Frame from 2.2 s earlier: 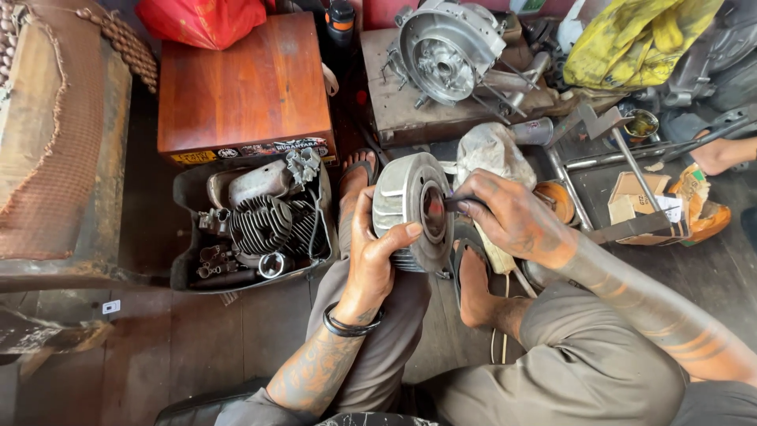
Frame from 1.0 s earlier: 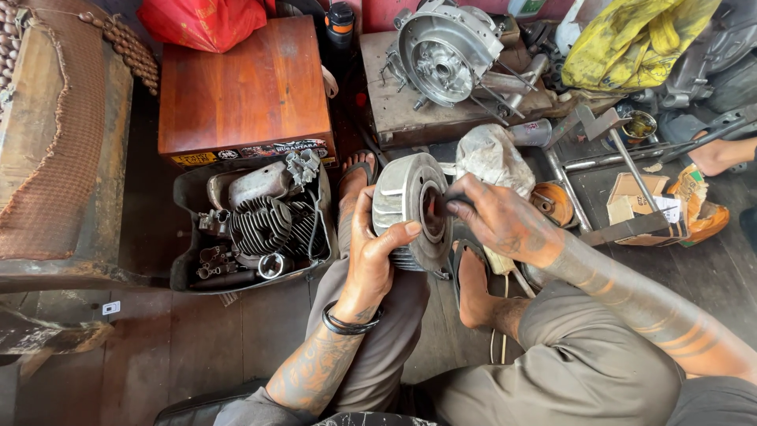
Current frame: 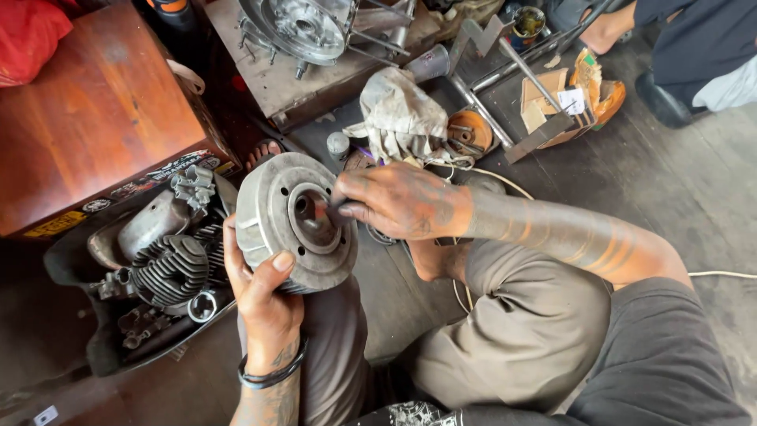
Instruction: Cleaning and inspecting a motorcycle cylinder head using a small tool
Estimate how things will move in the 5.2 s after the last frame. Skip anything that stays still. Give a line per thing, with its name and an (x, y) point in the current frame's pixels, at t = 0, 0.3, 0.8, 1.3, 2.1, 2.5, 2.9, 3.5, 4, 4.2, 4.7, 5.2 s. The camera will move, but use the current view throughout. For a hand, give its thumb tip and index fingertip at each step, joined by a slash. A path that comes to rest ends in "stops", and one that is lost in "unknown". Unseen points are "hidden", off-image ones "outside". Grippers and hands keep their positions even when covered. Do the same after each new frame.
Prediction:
small dark abrasive pad: (336, 207) (340, 205) (324, 202) (326, 206) (327, 207) (321, 197) (323, 202) (343, 197) (387, 160) (366, 181) (327, 211) (322, 209)
left hand: (285, 258)/(255, 219) (291, 253)/(263, 217) (295, 245)/(266, 215) (294, 249)/(265, 218) (282, 258)/(255, 222) (275, 257)/(244, 210) (280, 260)/(254, 218) (285, 258)/(252, 219) (283, 253)/(255, 220) (279, 255)/(252, 221) (278, 259)/(255, 226) (277, 260)/(251, 217)
right hand: (341, 210)/(332, 197) (344, 210)/(343, 201) (340, 202)/(326, 196) (339, 208)/(327, 200) (339, 215)/(322, 199) (339, 203)/(319, 193) (341, 206)/(321, 196) (349, 197)/(335, 187) (387, 155)/(363, 148) (367, 176)/(345, 173) (335, 215)/(320, 199) (333, 213)/(316, 202)

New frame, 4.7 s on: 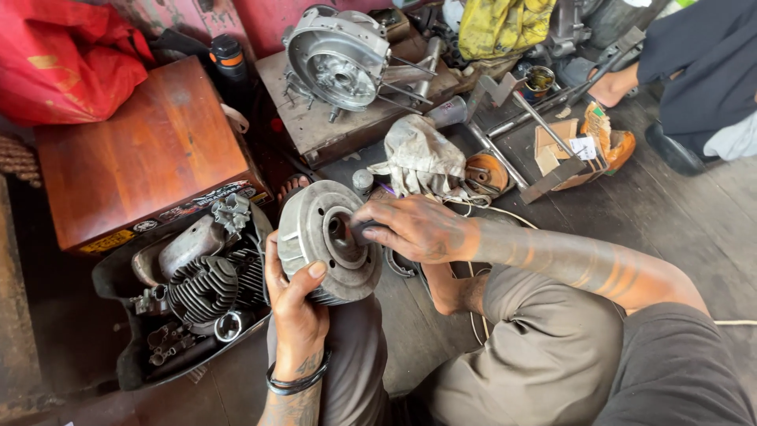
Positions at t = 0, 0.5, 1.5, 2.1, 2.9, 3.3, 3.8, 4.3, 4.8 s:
small dark abrasive pad: (361, 231) (357, 228) (345, 225) (344, 222) (352, 223) (364, 220) (364, 222) (367, 227) (359, 234)
left hand: (319, 268)/(299, 240) (318, 269)/(296, 232) (317, 270)/(296, 235) (305, 280)/(270, 231) (328, 273)/(300, 236) (344, 263)/(314, 228) (344, 261)/(317, 229) (340, 258)/(312, 226) (334, 259)/(310, 229)
right hand: (368, 235)/(355, 220) (366, 233)/(353, 222) (358, 231)/(344, 218) (358, 223)/(343, 222) (368, 226)/(351, 224) (380, 222)/(364, 217) (380, 218)/(368, 217) (376, 221)/(366, 218) (374, 228)/(357, 227)

